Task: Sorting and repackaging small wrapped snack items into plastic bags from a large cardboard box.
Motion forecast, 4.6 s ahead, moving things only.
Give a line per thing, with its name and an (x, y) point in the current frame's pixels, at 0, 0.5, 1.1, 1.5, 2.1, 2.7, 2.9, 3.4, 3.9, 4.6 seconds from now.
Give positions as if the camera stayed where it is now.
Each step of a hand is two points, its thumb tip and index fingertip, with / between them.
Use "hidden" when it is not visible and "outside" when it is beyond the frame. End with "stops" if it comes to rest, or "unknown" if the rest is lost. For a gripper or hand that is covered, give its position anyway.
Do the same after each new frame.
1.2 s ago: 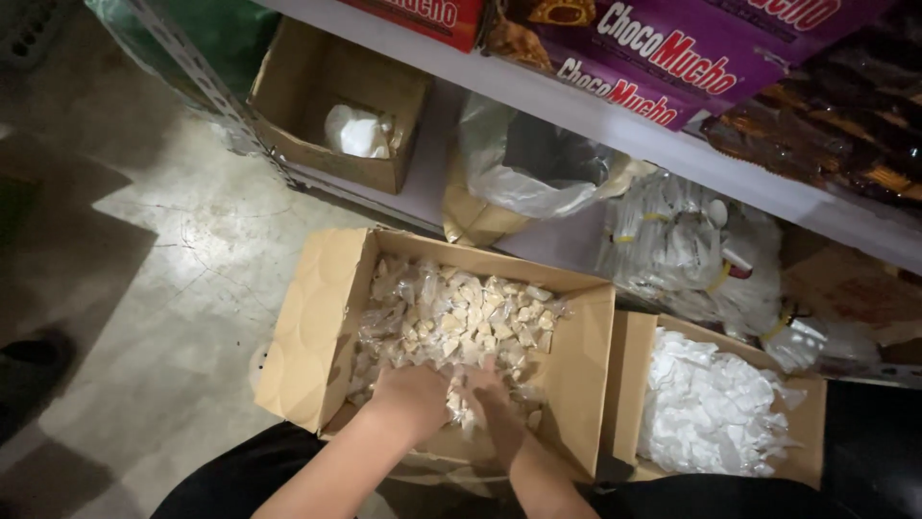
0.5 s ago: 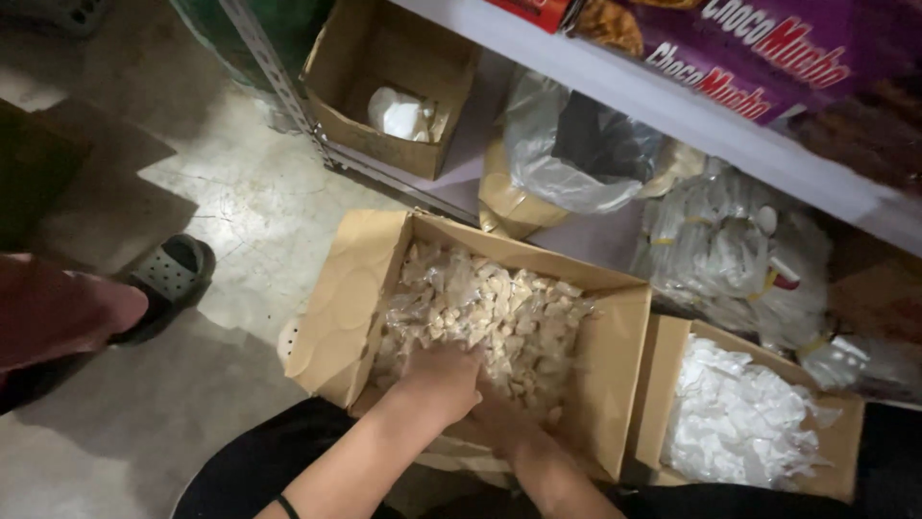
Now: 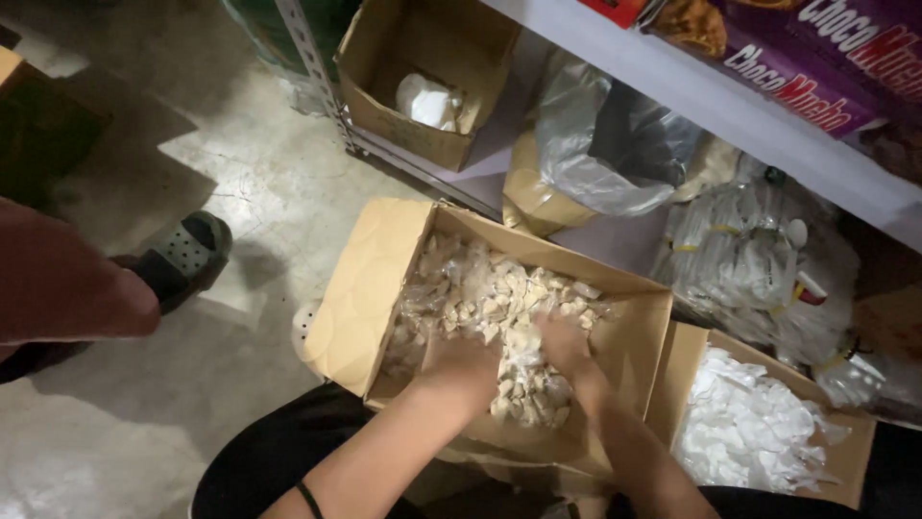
left hand: (483, 377)/(488, 355) (497, 397)/(493, 358) (484, 391)/(486, 347) (471, 373)/(485, 338) (489, 367)/(482, 344) (489, 386)/(490, 353) (487, 388)/(489, 350) (476, 371)/(476, 331) (478, 372)/(478, 336) (477, 366)/(471, 342)
right hand: (543, 333)/(538, 321) (486, 343)/(498, 321) (501, 372)/(497, 338) (503, 404)/(516, 393) (483, 382)/(487, 356) (514, 390)/(507, 373) (492, 416)/(477, 403) (552, 362)/(568, 332) (551, 376)/(555, 366) (464, 387)/(470, 336)

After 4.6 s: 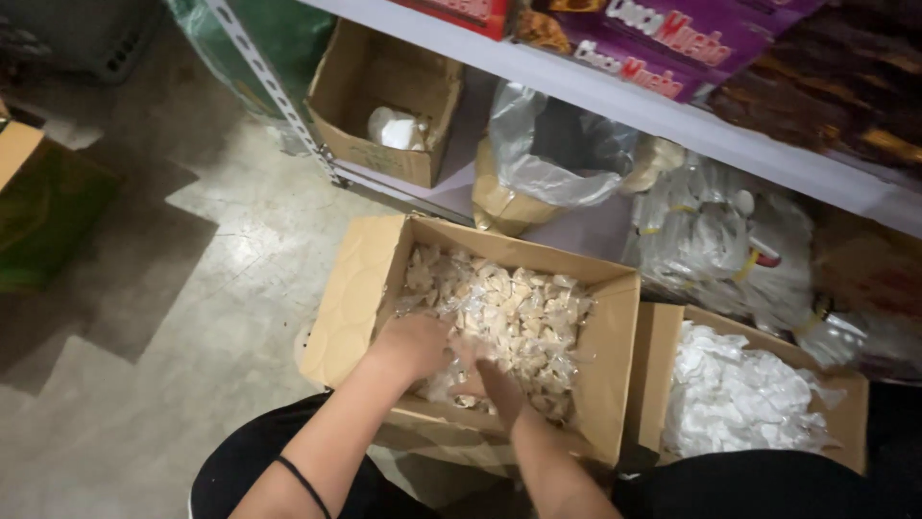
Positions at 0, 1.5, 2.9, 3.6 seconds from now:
left hand: (447, 354)/(442, 335) (454, 358)/(454, 323) (462, 350)/(459, 318) (452, 343)/(477, 307)
right hand: (451, 388)/(453, 341) (502, 393)/(507, 365) (556, 272)/(564, 243) (508, 315)/(501, 311)

